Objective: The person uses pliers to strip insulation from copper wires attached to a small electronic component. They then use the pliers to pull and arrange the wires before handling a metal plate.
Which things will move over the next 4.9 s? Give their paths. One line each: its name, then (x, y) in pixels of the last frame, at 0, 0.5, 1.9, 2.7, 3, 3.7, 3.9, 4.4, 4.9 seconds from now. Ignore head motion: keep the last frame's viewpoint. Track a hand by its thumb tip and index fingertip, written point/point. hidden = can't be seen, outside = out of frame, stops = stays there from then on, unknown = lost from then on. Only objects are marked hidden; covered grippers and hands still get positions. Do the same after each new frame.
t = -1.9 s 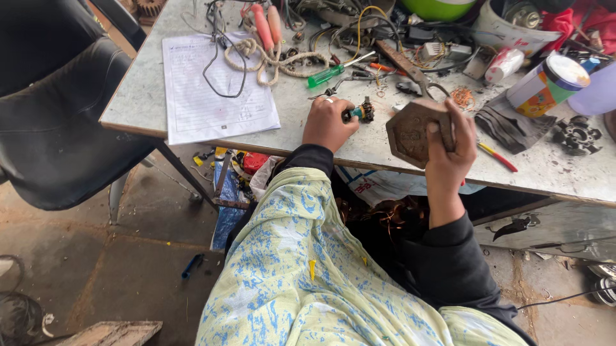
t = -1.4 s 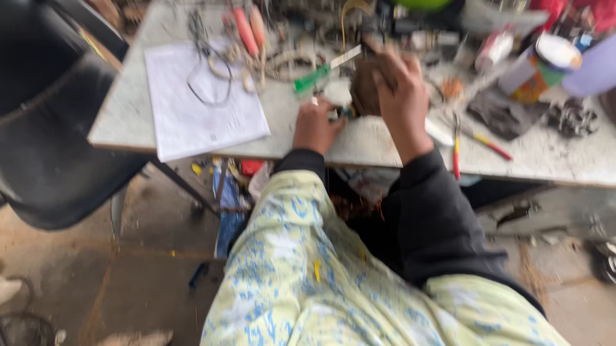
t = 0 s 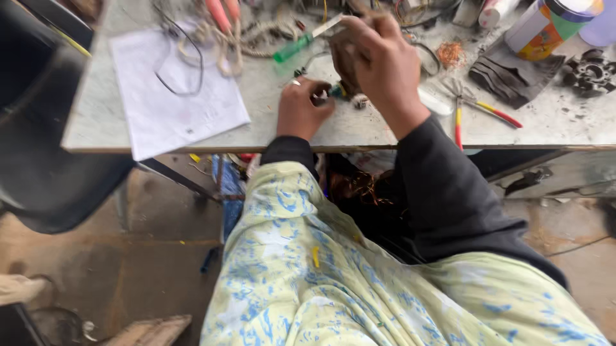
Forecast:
rusty hexagonal iron weight: (354, 56) (419, 20) hidden (467, 30) stops
small teal electronic component: (339, 91) (343, 90) (323, 82) (323, 81) (323, 79) (302, 85) (309, 85) (314, 82) (315, 78)
tangle of thin copper wire: hidden (396, 101) (396, 101) (396, 101) (396, 101) (375, 131) (374, 126) (371, 115) (371, 115)
left hand: (332, 97)/(328, 88) (331, 100)/(328, 89) (320, 92)/(318, 75) (322, 92)/(316, 76) (319, 90)/(315, 76) (284, 74)/(300, 80) (289, 73)/(303, 85) (295, 72)/(306, 88) (305, 74)/(306, 83)
right hand: (360, 48)/(350, 25) (406, 16)/(404, 15) (405, 33)/(407, 8) (343, 85)/(327, 63) (343, 80)/(327, 59) (336, 99)/(320, 72) (339, 68)/(332, 66) (331, 93)/(326, 63) (332, 83)/(339, 74)

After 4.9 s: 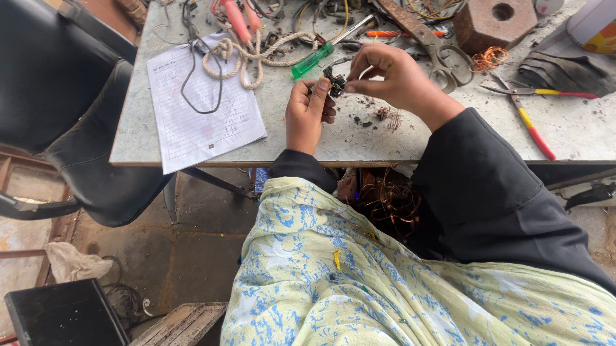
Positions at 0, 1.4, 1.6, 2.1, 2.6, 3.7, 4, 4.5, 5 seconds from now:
small teal electronic component: (332, 85) (335, 86) (331, 85) (321, 82) (354, 101) (333, 80) (331, 82) (334, 88) (354, 99)
tangle of thin copper wire: (391, 119) (395, 104) (388, 106) (369, 115) (402, 131) (390, 19) (392, 25) (389, 32) (413, 5)
left hand: (322, 81)/(325, 89) (326, 92)/(327, 76) (334, 95)/(329, 76) (327, 92)/(318, 74) (353, 111)/(346, 93) (333, 90)/(332, 73) (336, 93)/(325, 71) (340, 99)/(329, 85) (352, 113)/(348, 93)
right hand: (348, 89)/(356, 79) (361, 65)/(359, 61) (353, 77)/(356, 75) (361, 83)/(348, 84) (361, 80)/(358, 82) (345, 83)/(353, 93) (352, 77)/(348, 83) (357, 70)/(349, 69) (400, 20)/(387, 40)

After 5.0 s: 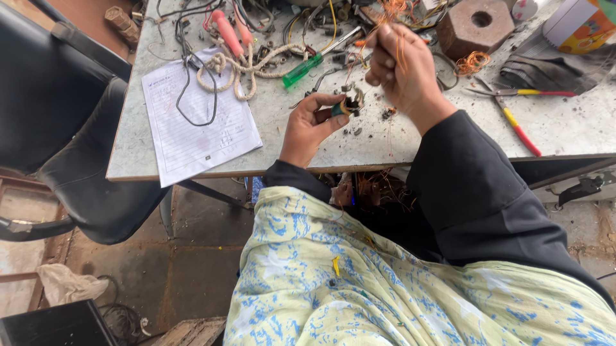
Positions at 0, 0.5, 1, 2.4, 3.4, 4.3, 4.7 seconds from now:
small teal electronic component: (345, 105) (289, 90) (323, 106) (337, 119) (339, 120) (336, 123) (334, 122)
tangle of thin copper wire: (395, 13) (371, 66) (396, 165) stops
left hand: (343, 118)/(339, 99) (272, 96)/(285, 87) (300, 92)/(318, 99) (353, 109)/(351, 108) (359, 117)/(355, 109) (354, 116)/(352, 103) (352, 115)/(349, 108)
right hand: (385, 28)/(374, 47) (352, 100)/(338, 81) (377, 63)/(370, 51) (366, 113)/(361, 101) (362, 112)/(367, 105) (363, 114)/(358, 101) (363, 112)/(363, 106)

